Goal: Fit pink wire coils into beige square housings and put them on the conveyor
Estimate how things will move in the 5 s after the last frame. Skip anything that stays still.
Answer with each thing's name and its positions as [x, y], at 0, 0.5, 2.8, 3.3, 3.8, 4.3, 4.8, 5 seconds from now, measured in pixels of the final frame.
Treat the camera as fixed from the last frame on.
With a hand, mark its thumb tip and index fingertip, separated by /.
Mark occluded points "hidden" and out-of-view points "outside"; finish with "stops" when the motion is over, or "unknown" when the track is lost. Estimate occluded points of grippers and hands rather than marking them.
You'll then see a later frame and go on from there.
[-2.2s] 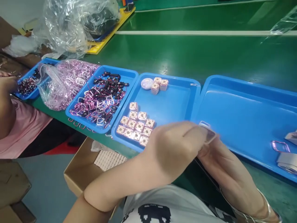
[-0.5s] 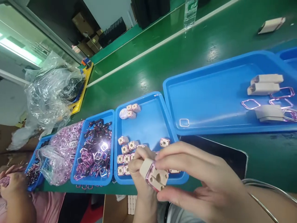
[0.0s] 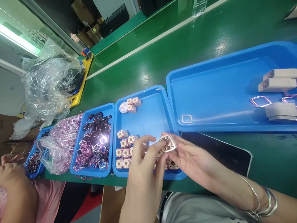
beige square housing: [168, 144] [172, 145] [174, 150] [172, 147] [165, 149] [172, 155] [172, 159] [170, 161]
black component with pink wire: hidden hidden hidden [154, 152] [157, 156] [165, 161] [167, 166] [165, 166]
left hand: [159, 153]/[167, 144] [165, 155]/[172, 151] [163, 150]/[163, 151] [161, 149]/[160, 146] [169, 157]/[159, 142] [172, 165]/[166, 162] [172, 169]/[169, 162] [171, 171]/[164, 167]
right hand: [172, 140]/[167, 133] [176, 138]/[169, 132] [175, 146]/[172, 139] [178, 141]/[177, 148] [177, 141]/[179, 157] [174, 140]/[175, 150] [171, 145]/[168, 150] [171, 147]/[166, 152]

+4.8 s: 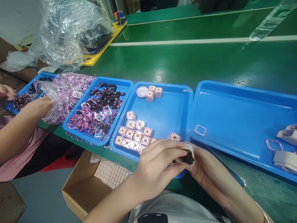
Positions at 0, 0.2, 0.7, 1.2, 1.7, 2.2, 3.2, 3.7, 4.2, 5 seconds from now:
beige square housing: [186, 155] [184, 155] [186, 159] [188, 155] [186, 158] [175, 138] [166, 146] [204, 65] [214, 64] [253, 60]
beige square housing: [158, 92] [158, 92] [158, 92] [158, 92] [158, 92] [158, 92] [158, 92] [158, 92] [158, 92] [162, 102]
black component with pink wire: [187, 158] [182, 157] [183, 162] [182, 159] [181, 159] [173, 139] [161, 146] hidden hidden hidden
left hand: [188, 163]/[193, 155] [186, 164]/[183, 157] [182, 168]/[185, 155] [177, 163]/[185, 156] [176, 166]/[179, 156] [172, 152]/[163, 127] [158, 150]/[161, 142] [130, 144]/[127, 128] [96, 141]/[92, 134] [109, 105]/[107, 102]
right hand: [184, 142]/[180, 146] [185, 144]/[178, 147] [185, 147]/[183, 154] [194, 145]/[195, 156] [192, 148]/[191, 160] [176, 145]/[172, 133] [178, 148]/[167, 136] [208, 61]/[203, 64] unknown

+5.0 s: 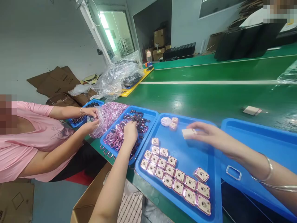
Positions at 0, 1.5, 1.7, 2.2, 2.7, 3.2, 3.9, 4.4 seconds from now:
beige square housing: [188, 133] [209, 154] [207, 156] [205, 157] [204, 162] [200, 158] [202, 156] [200, 160]
black component with pink wire: [136, 125] [187, 166] [191, 166] [198, 170] [202, 165] [204, 168] [195, 158] [194, 162]
left hand: [139, 128]/[137, 125] [193, 174]/[188, 169] [195, 172]/[189, 171] [203, 175]/[195, 176] [209, 170]/[196, 176] [196, 168]/[204, 167] [194, 157]/[202, 152] [192, 163]/[194, 161]
right hand: [187, 134]/[186, 131] [214, 159]/[204, 143] [210, 160]/[203, 145] [210, 161]/[202, 145] [210, 165]/[202, 150] [207, 163]/[196, 149] [203, 157]/[190, 151] [202, 163]/[193, 155]

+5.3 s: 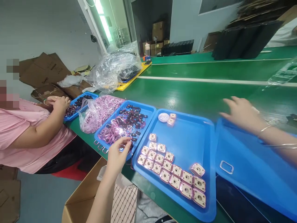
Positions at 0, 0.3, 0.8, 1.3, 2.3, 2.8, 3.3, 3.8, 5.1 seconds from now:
beige square housing: [266, 125] [285, 115] [285, 115] [285, 115] [285, 115] [285, 115] [285, 115] hidden hidden
beige square housing: [171, 123] [171, 123] [185, 134] [204, 138] [206, 151] [204, 153] [203, 155] [200, 153] [199, 154]
black component with pink wire: hidden hidden [129, 121] [144, 121] [196, 144] [200, 142] [209, 150] [203, 152] [188, 155]
left hand: [130, 140]/[131, 138] [131, 129]/[128, 127] [131, 120]/[129, 117] [142, 120]/[140, 119] [198, 148]/[202, 144] [200, 146]/[205, 141] [206, 151]/[211, 148] [202, 153]/[201, 155] [189, 158]/[193, 164]

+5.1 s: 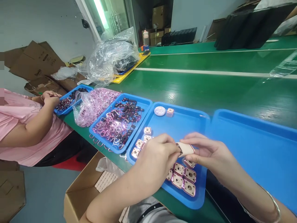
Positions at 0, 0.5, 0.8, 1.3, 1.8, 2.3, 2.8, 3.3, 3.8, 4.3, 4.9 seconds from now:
beige square housing: [186, 149] [175, 152] [221, 102] [252, 110] stops
beige square housing: [170, 112] [170, 112] [170, 112] [168, 114] [172, 118] [182, 141] [188, 149] [198, 141] [191, 145] [190, 147] [187, 147]
black component with pink wire: [179, 149] [173, 150] [186, 143] [213, 129] [251, 108] stops
black component with pink wire: hidden hidden hidden hidden [114, 113] [125, 109] [162, 134] [163, 141] [188, 156] [194, 161] [195, 163]
left hand: [180, 152]/[184, 158] [173, 153]/[174, 147] [136, 142]/[136, 137] [108, 126]/[106, 124] [115, 109]/[112, 108] [128, 109]/[127, 107] [162, 136]/[159, 132] [162, 142]/[159, 144] [181, 166]/[189, 165] [191, 168]/[196, 167] [191, 171]/[197, 172]
right hand: [184, 158]/[183, 144] [181, 156]/[178, 144] [216, 100]/[222, 103] [168, 119]/[168, 114] [169, 120]/[171, 117] [180, 144]/[177, 135] [185, 157]/[183, 144] [200, 140]/[193, 134] [193, 141]/[187, 140] [191, 143]/[184, 142] [191, 145]/[182, 142]

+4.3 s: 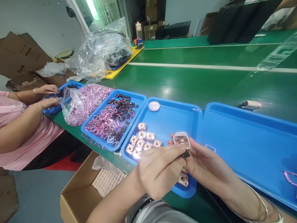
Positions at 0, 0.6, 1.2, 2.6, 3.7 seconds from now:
beige square housing: [181, 141] [179, 141] [178, 142] [181, 148] hidden
black component with pink wire: [185, 154] [186, 157] [178, 143] [178, 152] hidden
left hand: [182, 162]/[187, 160] [183, 165]/[188, 165] [173, 155]/[182, 150] [183, 157]/[170, 145] [109, 133]/[109, 128]
right hand: [183, 136]/[176, 136] [183, 139]/[174, 137] [182, 138]/[175, 136] [182, 149]/[175, 149] [181, 150]/[176, 151]

